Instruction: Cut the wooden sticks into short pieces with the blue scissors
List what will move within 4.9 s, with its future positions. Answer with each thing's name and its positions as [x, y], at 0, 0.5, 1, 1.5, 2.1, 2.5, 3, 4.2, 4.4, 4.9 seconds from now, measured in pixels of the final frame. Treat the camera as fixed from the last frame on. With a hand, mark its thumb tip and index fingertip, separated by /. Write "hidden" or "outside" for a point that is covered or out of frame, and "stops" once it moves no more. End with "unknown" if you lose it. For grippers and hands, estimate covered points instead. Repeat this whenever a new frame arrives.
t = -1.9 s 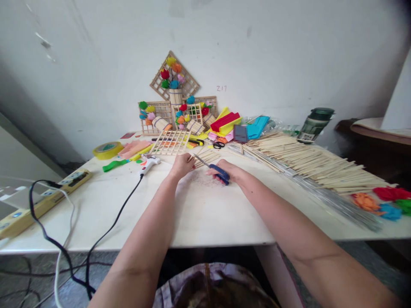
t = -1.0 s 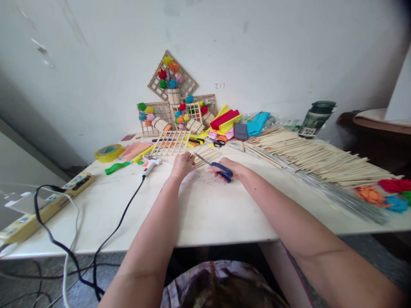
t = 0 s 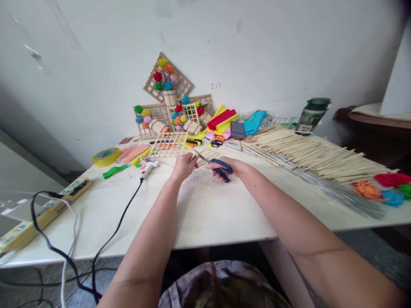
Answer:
blue-handled scissors: [215, 165] [213, 167] [211, 167] [214, 165] [236, 160] stops
long wooden stick: [202, 151] [198, 151] [194, 149] [193, 146] [196, 145] [200, 145] [202, 149] [205, 152] [204, 156] [204, 161]
short wooden stick piece: hidden hidden hidden [184, 155] [185, 156] [188, 156] [188, 157] [193, 159] hidden hidden
right hand: [203, 167]/[211, 171] [204, 172]/[211, 172] [202, 173]/[210, 172] [206, 170]/[214, 172] [225, 164]/[238, 165] [232, 164]/[242, 157] [233, 165]/[242, 157] [222, 146]/[221, 145] [210, 162]/[206, 157] [207, 169]/[208, 170]

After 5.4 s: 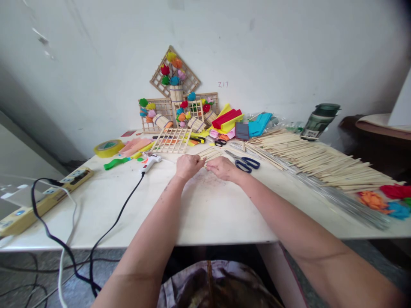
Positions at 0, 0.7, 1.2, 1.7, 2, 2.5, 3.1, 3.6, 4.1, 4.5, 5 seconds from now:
long wooden stick: [205, 161] [204, 162] [204, 162] [202, 163] [202, 162] [201, 163] [201, 163] [201, 164] [203, 162] [215, 152] [219, 146]
left hand: [205, 158]/[198, 165] [204, 160]/[195, 169] [203, 162]/[196, 168] [198, 166]/[195, 170] [198, 165]/[195, 170] [199, 166]/[194, 171] [199, 167]/[191, 172] [198, 167]/[193, 172] [200, 163]/[194, 169] [210, 157]/[209, 165] [216, 157]/[218, 166]
right hand: [208, 167]/[210, 173] [207, 170]/[207, 175] [204, 173]/[203, 178] [200, 175]/[203, 181] [201, 175]/[204, 181] [201, 176]/[204, 182] [200, 176]/[202, 183] [200, 176]/[202, 183] [204, 172]/[209, 177] [221, 150]/[221, 151] [212, 153]/[213, 156]

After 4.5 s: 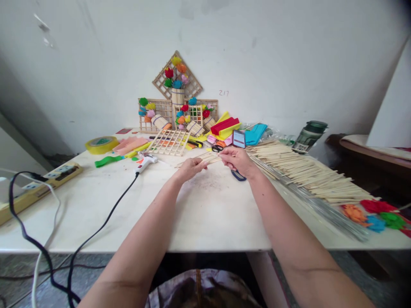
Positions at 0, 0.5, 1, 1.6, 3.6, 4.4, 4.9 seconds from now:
long wooden stick: [213, 157] [217, 152] [218, 152] [221, 149] hidden hidden hidden
left hand: [208, 162]/[206, 170] [214, 162]/[215, 171] [215, 165]/[214, 176] [222, 165]/[220, 167] [190, 156]/[186, 154] [200, 149]/[195, 152] [212, 149]/[208, 153]
right hand: [220, 156]/[219, 157] [210, 158]/[211, 161] [211, 159]/[211, 164] [216, 158]/[218, 162] [230, 141]/[243, 140] [231, 140]/[244, 138] [237, 129]/[238, 133]

